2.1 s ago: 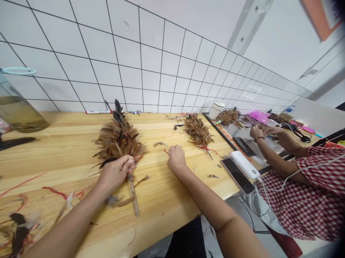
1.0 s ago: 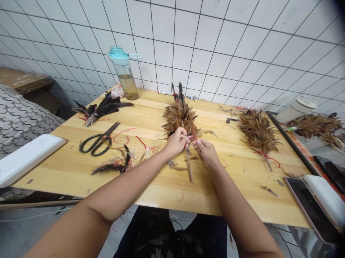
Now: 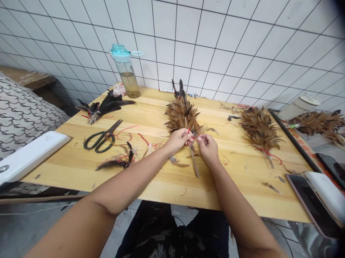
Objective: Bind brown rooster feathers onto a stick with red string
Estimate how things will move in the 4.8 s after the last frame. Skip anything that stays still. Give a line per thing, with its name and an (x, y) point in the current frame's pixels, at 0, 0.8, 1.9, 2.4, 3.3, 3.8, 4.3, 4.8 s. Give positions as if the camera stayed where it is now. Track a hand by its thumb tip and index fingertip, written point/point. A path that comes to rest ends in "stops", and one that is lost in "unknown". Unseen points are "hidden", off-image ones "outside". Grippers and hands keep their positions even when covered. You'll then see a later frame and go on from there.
brown feather duster on a stick: (182, 118) (182, 116) (182, 115) (184, 115) (184, 113) (185, 112) stops
piece of red string: (193, 137) (194, 137) (198, 136) (199, 138) (198, 134) stops
left hand: (194, 135)/(192, 136) (194, 135)/(192, 135) (197, 132)/(198, 131) stops
right hand: (198, 139)/(197, 139) (196, 138)/(196, 138) (189, 147)/(188, 148) (203, 136)/(203, 134) (198, 135)/(197, 136) (205, 132)/(202, 131) (202, 136)/(199, 134) (205, 133)/(202, 133)

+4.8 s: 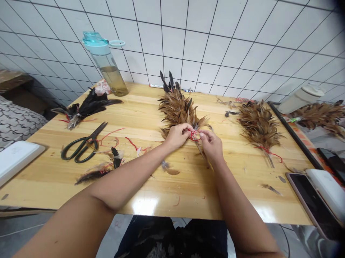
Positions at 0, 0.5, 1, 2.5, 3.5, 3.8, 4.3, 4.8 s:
left hand: (190, 133)/(193, 132) (191, 134)/(194, 134) (194, 134)/(193, 133) (197, 138)/(195, 135) (198, 136)/(193, 133) stops
right hand: (200, 134)/(197, 132) (196, 133)/(193, 133) (196, 135)/(193, 138) (197, 135)/(197, 137) stops

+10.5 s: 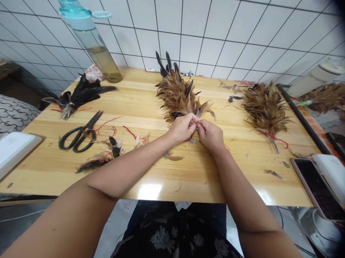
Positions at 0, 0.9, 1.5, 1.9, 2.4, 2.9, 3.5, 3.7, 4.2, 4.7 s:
left hand: (194, 126)/(197, 123) (194, 124)/(196, 121) (193, 122)/(195, 125) (195, 124)/(193, 130) (194, 123)/(196, 123) (195, 124)/(195, 120) (195, 124)/(193, 121) (195, 124)/(194, 122) (195, 126)/(194, 127) (195, 125)/(194, 126)

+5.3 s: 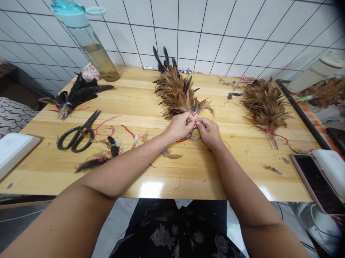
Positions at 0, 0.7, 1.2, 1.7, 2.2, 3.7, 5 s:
left hand: (193, 124)/(194, 124) (193, 122)/(193, 124) (193, 123)/(193, 124) (194, 123)/(194, 123) (194, 123)/(194, 124) (191, 118)/(190, 120) (192, 118)/(193, 115)
right hand: (198, 123)/(193, 123) (197, 123)/(192, 124) (197, 123)/(192, 124) (197, 122)/(193, 123) (197, 123)/(192, 124) (203, 120)/(198, 124) (203, 121)/(201, 128)

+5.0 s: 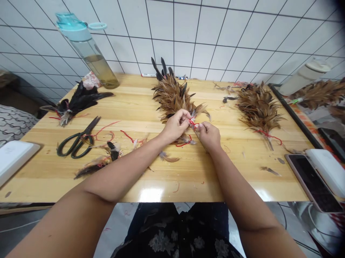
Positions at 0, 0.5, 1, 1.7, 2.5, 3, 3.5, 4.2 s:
piece of red string: (194, 124) (195, 124) (199, 124) (210, 122) (222, 126) (222, 126) (222, 126) hidden
left hand: (188, 122)/(190, 119) (189, 122)/(189, 124) (182, 117)/(182, 120) (192, 136)/(190, 134) (188, 129)/(185, 129) (188, 128)/(188, 127) (181, 132)/(183, 129) (181, 133)/(182, 131)
right hand: (200, 125)/(198, 131) (205, 123)/(201, 130) (207, 125)/(205, 129) (216, 120)/(216, 120) (192, 127)/(196, 128) (189, 129)/(191, 126) (188, 134)/(190, 131) (208, 121)/(208, 120)

